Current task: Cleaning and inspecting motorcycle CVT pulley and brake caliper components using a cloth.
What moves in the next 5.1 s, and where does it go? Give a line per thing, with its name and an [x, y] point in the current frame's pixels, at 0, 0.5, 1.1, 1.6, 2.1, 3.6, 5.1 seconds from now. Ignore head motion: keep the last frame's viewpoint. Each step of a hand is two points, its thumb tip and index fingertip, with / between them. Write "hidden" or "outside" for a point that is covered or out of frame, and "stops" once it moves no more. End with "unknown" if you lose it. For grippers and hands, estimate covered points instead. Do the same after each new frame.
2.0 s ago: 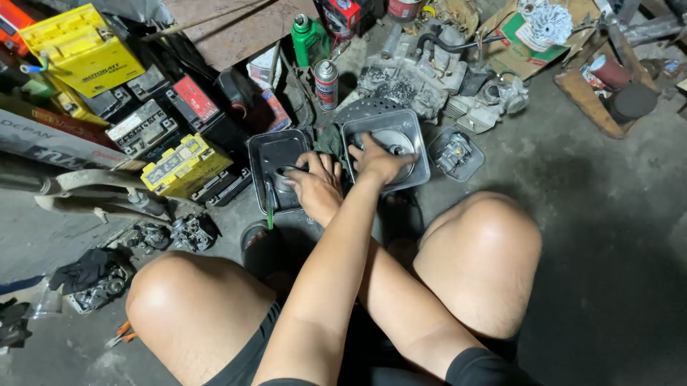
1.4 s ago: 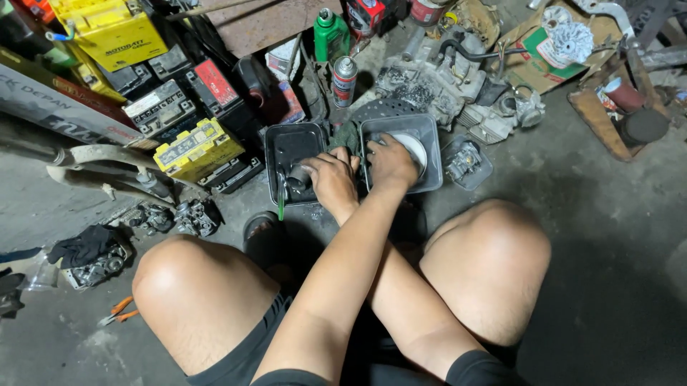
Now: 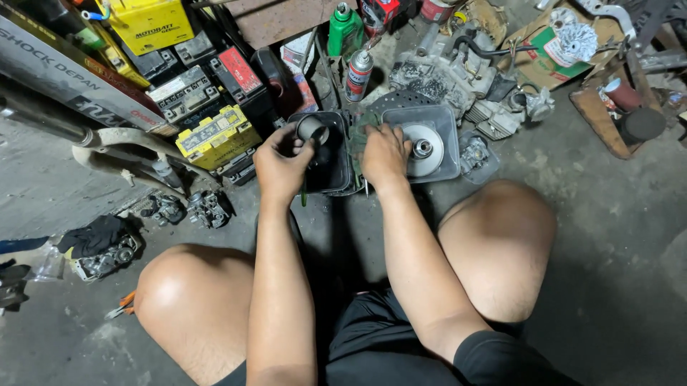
silver metal flanged sleeve: [312, 131] [323, 133] [351, 136] [376, 118] [392, 105] [361, 127] [367, 129]
dark green cloth: [362, 134] [359, 127] [358, 117] [370, 119] [374, 120] [361, 141] [379, 146]
left hand: [310, 143]/[294, 129] [318, 149]/[312, 123] [351, 143]/[348, 116] [385, 149]/[324, 77] [357, 132]/[346, 128] [372, 149]/[365, 102] [373, 141]/[367, 109]
right hand: [360, 154]/[366, 132] [379, 111]/[376, 101] [356, 127]/[358, 97] [394, 109]/[390, 87] [411, 100]/[405, 93] [365, 133]/[366, 136] [380, 138]/[370, 134]

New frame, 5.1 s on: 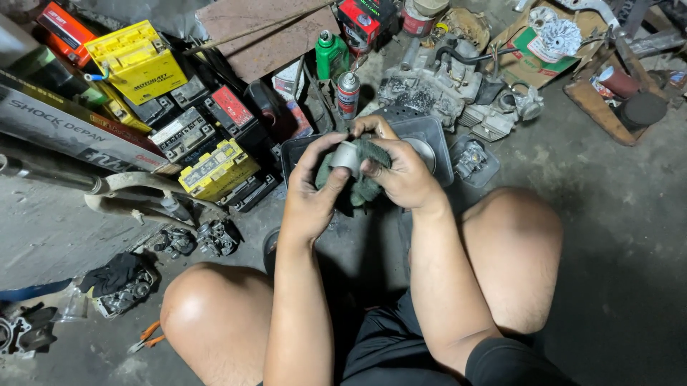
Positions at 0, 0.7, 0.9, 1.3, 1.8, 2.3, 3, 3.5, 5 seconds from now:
left hand: [352, 169]/[344, 139] [331, 164]/[335, 138] [375, 188]/[354, 143] [330, 163]/[336, 135] [342, 174]/[334, 142] [350, 178]/[342, 143] [341, 165]/[339, 136] [339, 170]/[339, 139] [366, 179]/[346, 139]

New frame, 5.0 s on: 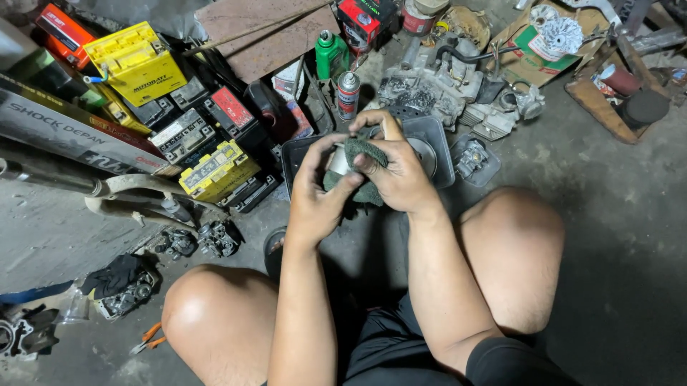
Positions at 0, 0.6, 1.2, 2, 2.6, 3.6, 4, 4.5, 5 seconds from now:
silver metal flanged sleeve: [340, 161] [338, 156] [333, 157] [334, 162] [337, 163] [330, 162] [328, 155] [328, 151] [334, 161]
dark green cloth: [364, 172] [361, 171] [358, 181] [358, 186] [359, 180] [355, 186] [359, 180] [359, 159] [358, 169]
left hand: [364, 178]/[344, 138] [350, 164]/[343, 144] [314, 160]/[325, 140] [305, 160]/[336, 144] [353, 181]/[337, 140] [312, 164]/[339, 142] [334, 166]/[341, 140] [314, 156]/[326, 123] [328, 169]/[325, 149]
right hand: [353, 159]/[349, 160] [346, 162]/[342, 158] [342, 177]/[339, 156] [340, 185]/[337, 160] [350, 168]/[342, 158] [337, 180]/[335, 156] [338, 181]/[335, 151] [383, 140]/[369, 123] [348, 153]/[343, 130]

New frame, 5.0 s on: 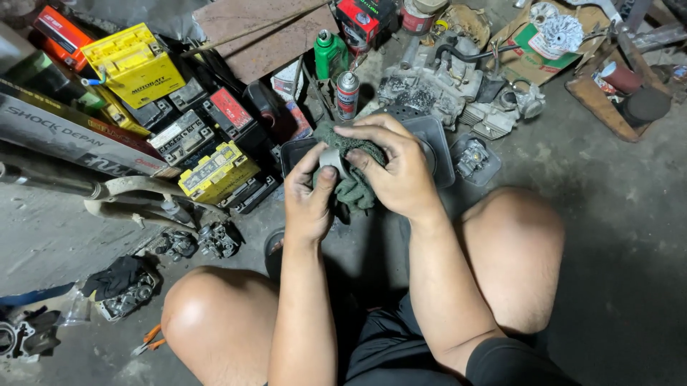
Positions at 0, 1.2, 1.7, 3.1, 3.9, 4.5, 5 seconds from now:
silver metal flanged sleeve: [331, 162] [329, 145] [294, 143] [300, 150] [357, 146] [426, 154] [419, 159]
dark green cloth: [354, 169] [357, 164] [368, 115] [354, 165] [366, 161] [377, 158] [377, 158]
left hand: [325, 169]/[321, 150] [298, 155]/[308, 128] [273, 149]/[276, 133] [266, 149]/[282, 130] [381, 157]/[339, 121] [399, 166]/[394, 152] [409, 168]/[396, 154]
right hand: [344, 153]/[339, 130] [368, 147]/[373, 129] [391, 124]/[396, 106] [350, 159]/[347, 136] [369, 167]/[357, 130] [425, 167]/[429, 142] [420, 171]/[420, 150]

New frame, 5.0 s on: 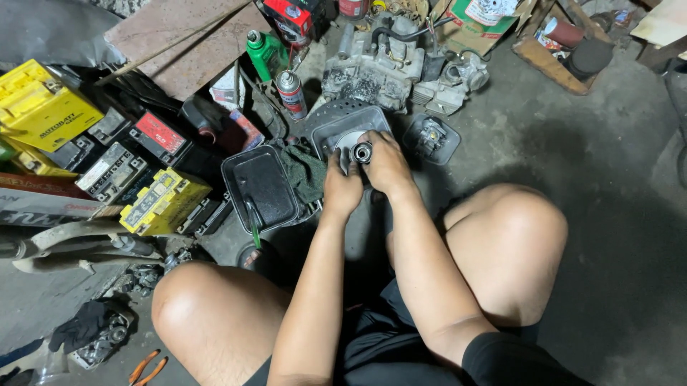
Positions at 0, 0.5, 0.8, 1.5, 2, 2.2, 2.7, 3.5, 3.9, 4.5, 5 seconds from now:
silver metal flanged sleeve: [363, 153] [361, 152] [362, 153] [359, 144] [362, 145] [360, 142] [358, 139] [357, 131] [343, 128] [299, 148] [272, 155]
round silver CVT pulley: [356, 154] [357, 153] [357, 154] [355, 144] [357, 146] [356, 141] [354, 136] [356, 127] [340, 125] [286, 145] [263, 169]
left hand: [353, 164]/[340, 150] [360, 159]/[334, 151] [363, 156]/[340, 151] [359, 148]/[346, 145] [361, 149]/[348, 146] [361, 146]/[346, 142] [350, 139]/[341, 134] [348, 135]/[328, 125] [337, 131]/[306, 118] [295, 155]/[246, 150] [188, 191]/[178, 175]
right hand: [366, 166]/[362, 143] [362, 161]/[363, 135] [366, 142]/[365, 133] [374, 149]/[357, 129] [377, 154]/[359, 134] [373, 157]/[359, 131] [358, 156]/[350, 121] [352, 155]/[348, 109] [350, 139]/[344, 102] [310, 147]/[314, 91] [283, 143]/[266, 130]

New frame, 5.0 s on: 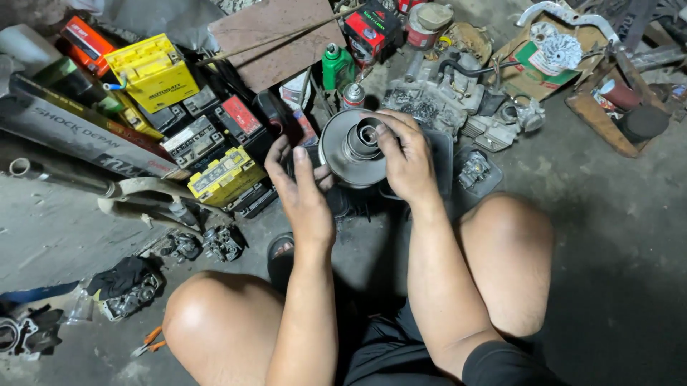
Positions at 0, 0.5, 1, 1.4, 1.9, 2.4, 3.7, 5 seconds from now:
silver metal flanged sleeve: [365, 138] [374, 143] [356, 153] [343, 161] [341, 159] [343, 157] [335, 156] [322, 165]
round silver CVT pulley: [356, 148] [366, 153] [352, 155] [340, 160] [338, 158] [341, 157] [329, 163] [315, 170]
left hand: [299, 150]/[284, 140] [322, 155]/[325, 149] [328, 153]/[307, 142] [328, 155]/[296, 147] [327, 155]/[294, 142] [324, 157]/[298, 140] [268, 163]/[306, 137] [264, 170]/[284, 136]
right hand: [378, 130]/[365, 117] [392, 128]/[369, 122] [368, 142]/[350, 125] [348, 147]/[357, 103] [348, 143]/[347, 108] [351, 138]/[349, 108] [326, 210]/[325, 118] [298, 227]/[308, 127]

